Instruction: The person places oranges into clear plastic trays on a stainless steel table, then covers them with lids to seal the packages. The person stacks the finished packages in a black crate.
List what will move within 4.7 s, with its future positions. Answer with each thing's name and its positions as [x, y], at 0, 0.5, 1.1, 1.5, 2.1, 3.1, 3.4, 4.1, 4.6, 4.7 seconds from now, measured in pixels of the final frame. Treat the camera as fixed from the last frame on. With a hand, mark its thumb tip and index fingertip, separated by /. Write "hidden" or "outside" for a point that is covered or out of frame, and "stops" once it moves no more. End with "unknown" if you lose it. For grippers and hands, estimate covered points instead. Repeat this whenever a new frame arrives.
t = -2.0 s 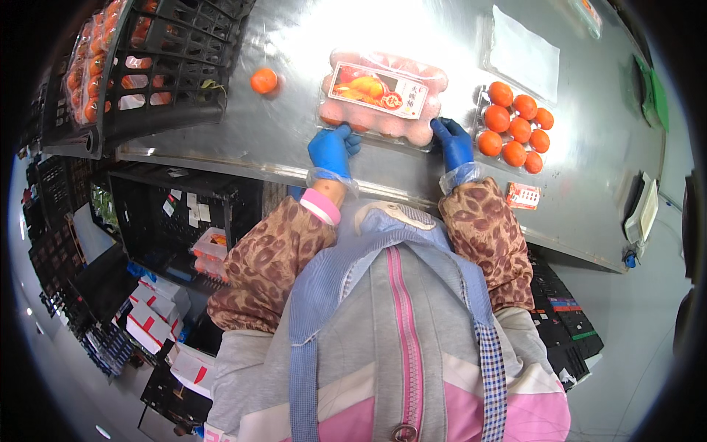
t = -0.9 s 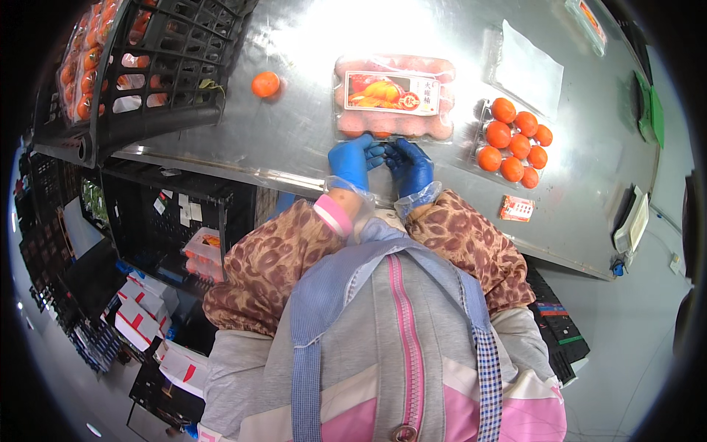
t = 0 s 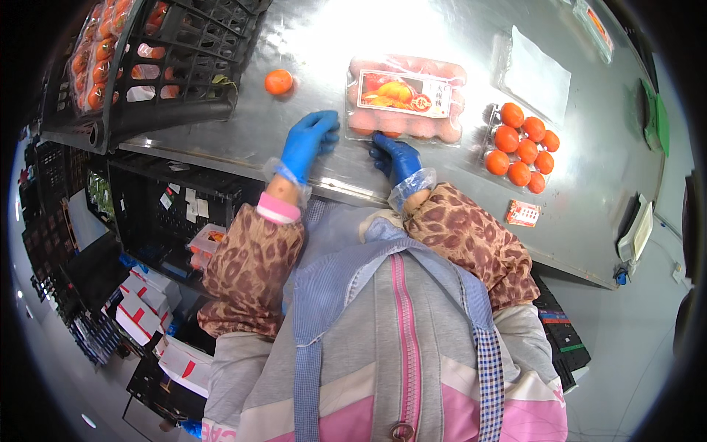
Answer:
left hand: [333, 117]/[335, 116] [353, 105]/[347, 110] [354, 104]/[353, 115] [352, 106]/[350, 114] [344, 134]/[353, 131] [397, 136]/[401, 140] [404, 133]/[408, 138] [401, 134]/[405, 138] [389, 141]/[393, 143] [387, 142]/[390, 145]
right hand: [375, 134]/[370, 136] [379, 134]/[375, 137] [439, 138]/[430, 137] [442, 131]/[431, 136] [458, 137]/[454, 130] [409, 134]/[421, 92] [423, 128]/[423, 91] [428, 130]/[417, 93] [441, 83]/[426, 56] [446, 73]/[430, 46]

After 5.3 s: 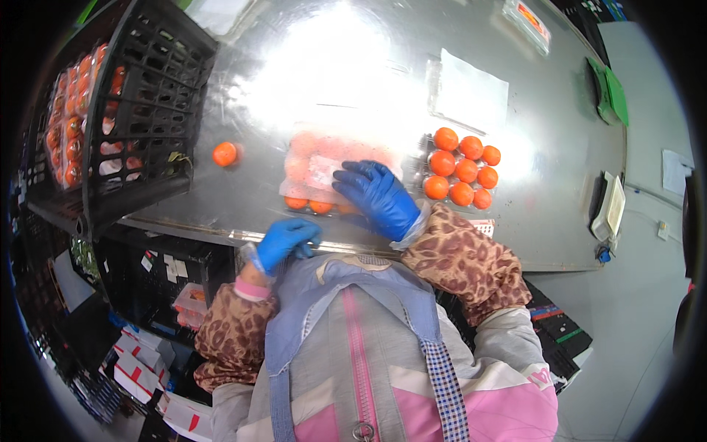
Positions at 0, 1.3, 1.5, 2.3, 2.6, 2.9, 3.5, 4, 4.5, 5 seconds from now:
small red and white card: [334, 175] [335, 176] [336, 177] [235, 185] stops
white padding sheet: [340, 168] [335, 73] [341, 99] stops
left hand: [312, 228]/[318, 233] [321, 177]/[310, 160] [320, 175]/[311, 168] [211, 189]/[205, 186] [257, 191]/[242, 176] [303, 208]/[291, 184] stops
right hand: [345, 205]/[339, 183] [369, 65]/[371, 60] [371, 66]/[379, 43] [391, 166]/[402, 146] [389, 165]/[397, 141] [393, 166]/[397, 140] [392, 166]/[390, 139] [386, 188]/[400, 171] [382, 193]/[394, 167] [390, 194]/[395, 168]

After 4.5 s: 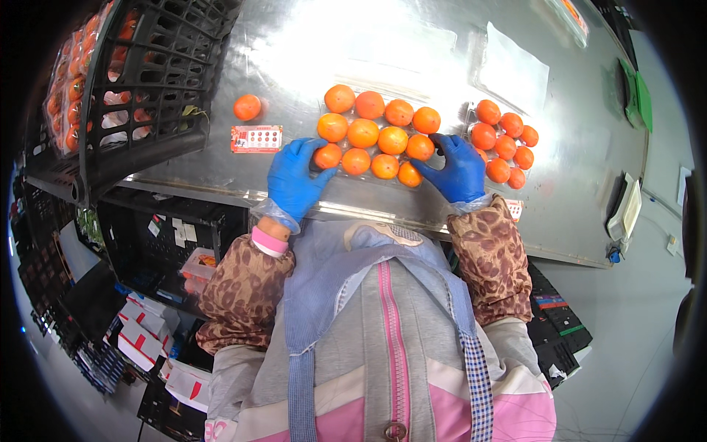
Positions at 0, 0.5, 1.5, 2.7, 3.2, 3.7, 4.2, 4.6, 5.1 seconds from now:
orange: [426, 120] [426, 120] [426, 120] [426, 120] [426, 133] [312, 175] [313, 177] [323, 178] [334, 179]
orange: [356, 161] [356, 161] [356, 161] [356, 161] [356, 161] [356, 161] [358, 167] [429, 119] [424, 118]
left hand: [333, 168]/[323, 143] [333, 168]/[323, 144] [334, 138]/[319, 126] [332, 166]/[317, 141] [352, 180]/[334, 136] [327, 189]/[312, 155] [296, 179]/[313, 162] [318, 185]/[321, 161] [339, 192]/[330, 159]
right hand: [416, 160]/[431, 134] [423, 162]/[431, 135] [437, 153]/[440, 135] [427, 134]/[440, 106] [417, 148]/[426, 116] [385, 186]/[386, 158] [366, 176]/[359, 152] [430, 134]/[433, 103] [428, 125]/[427, 103]

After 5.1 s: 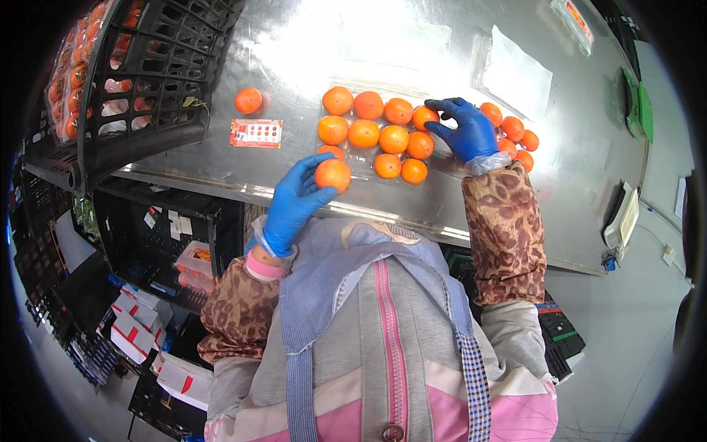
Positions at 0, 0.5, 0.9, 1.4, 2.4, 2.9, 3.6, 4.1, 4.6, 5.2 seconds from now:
small red and white card: [255, 134] [255, 134] [255, 134] [255, 134] [260, 131] [259, 143] [376, 141] [383, 132] hidden hidden
white padding sheet: [394, 49] [394, 49] [394, 49] [394, 49] hidden hidden [377, 68] [369, 110] hidden hidden
orange: [333, 176] [360, 168] [357, 163] [358, 163] [358, 163] [358, 163] [358, 163] [358, 163] hidden hidden
left hand: [337, 189]/[329, 156] [362, 183]/[368, 156] [356, 178]/[361, 149] [290, 155]/[292, 142] [252, 132]/[237, 130] [243, 145]/[244, 140] [361, 144]/[353, 139] [319, 129]/[323, 125] [315, 157]/[302, 149] [344, 165]/[348, 162]
right hand: [429, 126]/[429, 104] [433, 128]/[434, 112] [432, 125]/[432, 110] [458, 58]/[455, 61] [405, 199]/[412, 165] [383, 172]/[364, 155] [421, 63]/[404, 60] [416, 120]/[400, 114] [381, 214]/[375, 199] [379, 232]/[371, 217]

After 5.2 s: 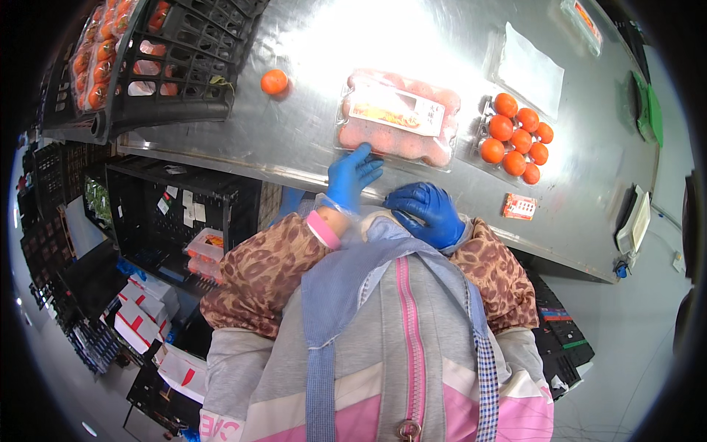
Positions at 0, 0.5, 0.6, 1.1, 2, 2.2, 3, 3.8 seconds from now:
clear plastic clamshell of oranges: [398, 118] [399, 118] [398, 116] [394, 104] [393, 102] [394, 102] [387, 107] [374, 111]
left hand: [364, 149]/[368, 147] [363, 146]/[366, 148] [363, 145]/[367, 147] [360, 139]/[363, 137] [329, 126]/[331, 119] [338, 108]/[343, 110] [330, 113]/[328, 118] [319, 118]/[321, 123]
right hand: [397, 215]/[389, 199] [421, 164]/[412, 158] [421, 161]/[413, 157] [419, 144]/[413, 144] [421, 140]/[409, 144] [426, 137]/[413, 142] [441, 126]/[435, 126] [417, 129]/[415, 130]

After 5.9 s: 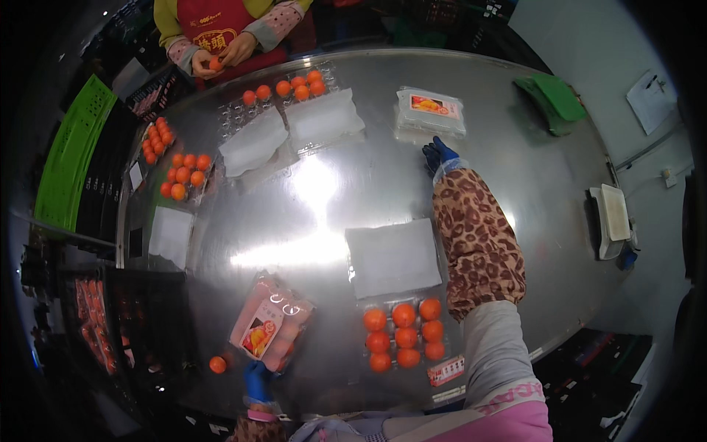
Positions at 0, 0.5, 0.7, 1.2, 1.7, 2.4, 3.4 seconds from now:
empty clear plastic clamshell with label: [430, 113] [430, 112] [445, 157] outside outside outside outside
left hand: [265, 364]/[268, 360] [264, 369]/[264, 360] [245, 366]/[245, 359] [300, 387]/[269, 335] [287, 408]/[265, 377] [281, 417]/[267, 382] unknown
right hand: [432, 140]/[425, 147] [444, 138]/[439, 142] [453, 188]/[450, 181] [368, 348]/[351, 347] [321, 417]/[307, 376] [333, 380]/[336, 347] [330, 406]/[341, 347]

